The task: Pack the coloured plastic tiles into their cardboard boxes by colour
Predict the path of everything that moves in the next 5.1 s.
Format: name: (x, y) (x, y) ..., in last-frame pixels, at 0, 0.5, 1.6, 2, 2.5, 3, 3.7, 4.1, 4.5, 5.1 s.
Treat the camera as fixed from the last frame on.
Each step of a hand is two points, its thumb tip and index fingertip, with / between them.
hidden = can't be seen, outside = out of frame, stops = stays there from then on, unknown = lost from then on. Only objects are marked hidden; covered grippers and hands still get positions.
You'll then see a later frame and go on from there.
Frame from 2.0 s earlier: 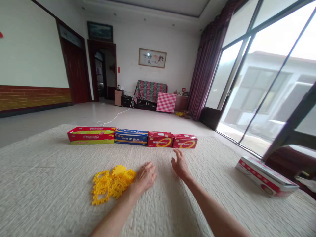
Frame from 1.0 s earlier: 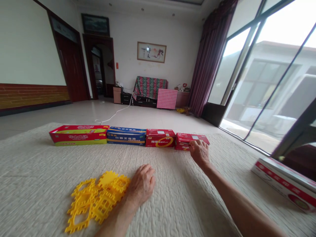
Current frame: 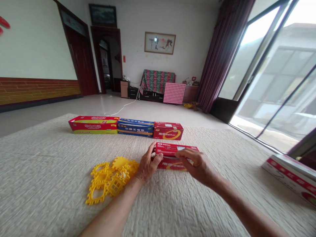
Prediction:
red battery carton with gold ring: (177, 157) (179, 158) (181, 163) (184, 164) (185, 165) (186, 166) (183, 167) (182, 168) (171, 154) (130, 143)
bunch of green plastic tiles: hidden hidden (180, 161) (181, 162) (181, 162) (184, 161) (181, 163) (181, 164) (168, 157) (119, 148)
left hand: (161, 153)/(157, 142) (162, 156)/(158, 142) (160, 156)/(159, 144) (163, 159)/(160, 144) (162, 159)/(163, 145) (160, 152)/(166, 145) (157, 149)/(159, 154) (165, 150)/(168, 140) (148, 144)/(155, 134) (109, 139)/(118, 126)
right hand: (182, 156)/(175, 156) (196, 160)/(187, 150) (199, 151)/(194, 143) (202, 141)/(199, 142) (197, 148)/(197, 152) (203, 152)/(197, 150) (196, 158)/(201, 157) (203, 163)/(200, 156) (192, 152)/(189, 142) (151, 150)/(154, 136)

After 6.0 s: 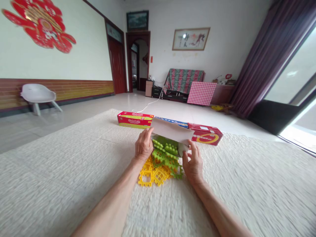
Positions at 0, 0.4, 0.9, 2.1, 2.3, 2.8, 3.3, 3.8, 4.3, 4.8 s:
red battery carton with gold ring: (169, 144) (172, 136) (170, 138) (211, 145) (229, 176) (235, 188) (233, 187) stops
bunch of green plastic tiles: (166, 154) (166, 164) (163, 168) (163, 171) stops
left hand: (149, 135)/(153, 126) (149, 132)/(153, 124) (148, 132)/(153, 123) (178, 139)/(186, 125) (198, 162)/(203, 149) (192, 157)/(194, 150) (201, 161)/(198, 151) (200, 162)/(200, 149) (198, 160)/(202, 154) (202, 159)/(203, 154)
right hand: (187, 151)/(190, 138) (188, 149)/(192, 137) (187, 149)/(190, 137) (236, 157)/(238, 140) (265, 182)/(258, 165) (296, 197)/(281, 185) (276, 188)/(272, 178) (271, 186)/(269, 169) (280, 191)/(261, 172) (268, 189)/(259, 175)

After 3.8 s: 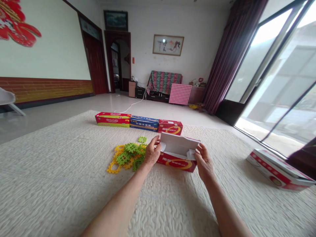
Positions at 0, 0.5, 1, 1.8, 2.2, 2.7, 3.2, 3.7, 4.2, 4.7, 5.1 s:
red battery carton with gold ring: (178, 157) (177, 156) (176, 156) (176, 156) (176, 156) (177, 156) (176, 156) (181, 154) (204, 143) (207, 139) (208, 141)
left hand: (159, 145)/(160, 136) (158, 144)/(161, 139) (159, 142)/(161, 139) (161, 143)/(161, 141) (161, 145)/(163, 141) (160, 147)/(164, 143) (160, 148)/(164, 143) (163, 147)/(163, 148) (185, 150)/(189, 146) (186, 147)/(189, 144) (185, 147)/(189, 145)
right hand: (195, 152)/(198, 143) (198, 153)/(193, 146) (193, 153)/(193, 147) (192, 154)/(191, 150) (192, 154)/(191, 151) (192, 153)/(191, 150) (193, 155)/(190, 150) (187, 160)/(198, 149) (199, 151)/(209, 146) (199, 147)/(206, 135) (204, 147)/(204, 137)

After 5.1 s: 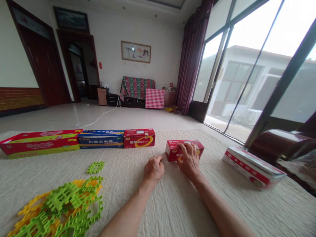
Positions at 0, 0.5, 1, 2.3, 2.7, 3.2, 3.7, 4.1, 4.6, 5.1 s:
red battery carton with gold ring: (184, 150) (189, 139) stops
red battery carton with gold ring: (139, 138) (139, 138) (140, 138) (143, 178) (148, 174) (147, 174) (150, 174) (152, 174) (152, 174) (154, 172)
left hand: (160, 162)/(164, 158) (160, 163)/(164, 159) (126, 152)/(122, 144) (116, 175)/(117, 167) (120, 168)/(121, 160) (120, 168)/(122, 159) (122, 168)/(124, 159) (124, 171)/(124, 158) (127, 174)/(125, 159) (121, 170)/(122, 160)
right hand: (181, 157)/(179, 144) (185, 143)/(185, 134) (148, 139)/(142, 134) (156, 177)/(155, 169) (157, 174)/(153, 166) (156, 174)/(153, 169) (161, 158)/(163, 155) (168, 148)/(175, 146) (159, 168)/(164, 156) (177, 161)/(176, 156)

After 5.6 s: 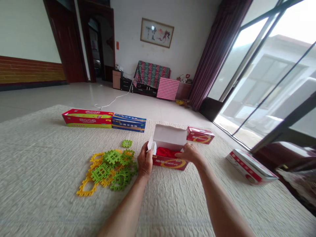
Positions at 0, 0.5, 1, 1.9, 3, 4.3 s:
red battery carton with gold ring: (170, 154) (169, 154) (164, 151) (163, 153) (154, 142) (154, 132)
bunch of red plastic tiles: (168, 153) (169, 153) (164, 150) (164, 151) (150, 145) (146, 146)
left hand: (149, 149)/(149, 141) (150, 149)/(150, 141) (143, 145)/(143, 138) (145, 147)/(149, 135) (131, 142)/(137, 131) (129, 134)/(135, 125)
right hand: (176, 155)/(182, 149) (184, 155)/(184, 148) (176, 151)/(175, 153) (180, 154)/(178, 142) (167, 150)/(171, 139) (162, 141)/(169, 131)

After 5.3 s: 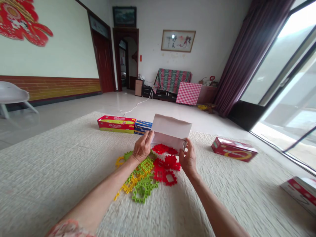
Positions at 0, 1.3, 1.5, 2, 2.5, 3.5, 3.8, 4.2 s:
red battery carton with gold ring: (169, 138) (166, 138) (164, 141) (165, 143) (163, 143) (213, 197) (214, 194) (214, 200)
bunch of red plastic tiles: (166, 164) (163, 170) stops
left hand: (148, 141)/(152, 132) (143, 140)/(149, 130) (143, 139)/(148, 130) (144, 141)/(150, 132) (142, 142)/(147, 132) (184, 182)/(185, 168) (182, 175)/(178, 164) (182, 174)/(175, 159)
right hand: (182, 150)/(187, 138) (179, 150)/(184, 137) (178, 151)/(180, 139) (167, 159)/(160, 156) (171, 168)/(165, 165) (253, 200)/(243, 184) (255, 198)/(248, 184) (248, 206)/(241, 186)

